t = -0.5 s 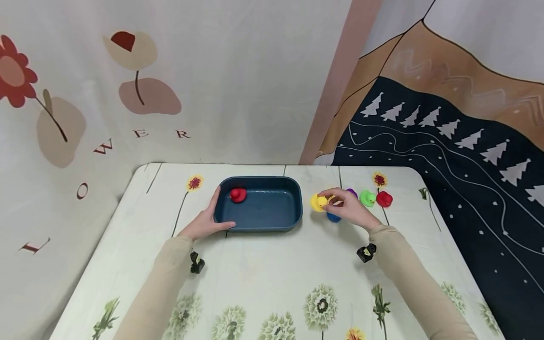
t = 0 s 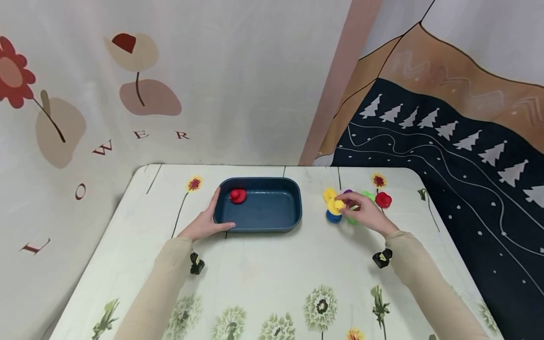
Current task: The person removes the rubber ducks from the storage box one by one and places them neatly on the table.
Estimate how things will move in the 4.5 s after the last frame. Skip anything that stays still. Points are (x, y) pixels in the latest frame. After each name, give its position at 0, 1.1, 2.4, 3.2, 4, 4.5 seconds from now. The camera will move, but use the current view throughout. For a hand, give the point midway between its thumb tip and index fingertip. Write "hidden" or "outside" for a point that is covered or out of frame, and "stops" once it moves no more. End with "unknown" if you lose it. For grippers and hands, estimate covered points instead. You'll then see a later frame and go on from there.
yellow rubber duck: (337, 206) (367, 213) (373, 218) stops
right hand: (330, 205) (364, 211) (371, 218) (371, 210) (338, 214) (314, 218)

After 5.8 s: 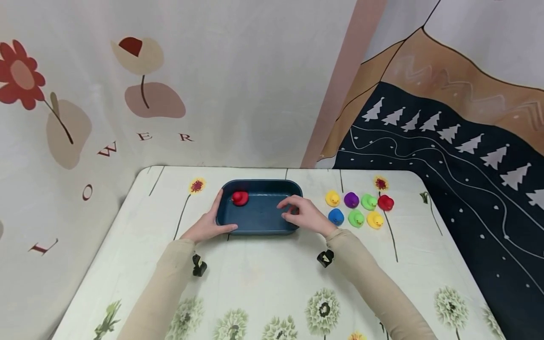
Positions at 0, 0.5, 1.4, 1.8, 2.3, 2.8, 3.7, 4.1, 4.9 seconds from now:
red rubber duck: (240, 198) (240, 198) (240, 198) (239, 198) (240, 200) (241, 206) (254, 203) (263, 205) (283, 209)
right hand: (273, 213) (262, 205) (239, 200) (231, 197) (229, 201) (229, 207) (245, 201) (255, 204) (275, 208)

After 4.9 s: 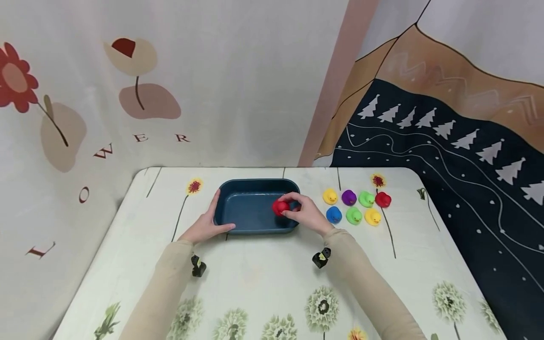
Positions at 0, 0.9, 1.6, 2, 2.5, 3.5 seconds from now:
red rubber duck: (280, 208) (310, 207) (341, 203) (356, 203) (372, 205) (390, 215)
right hand: (273, 207) (303, 207) (334, 203) (350, 202) (366, 204) (388, 214)

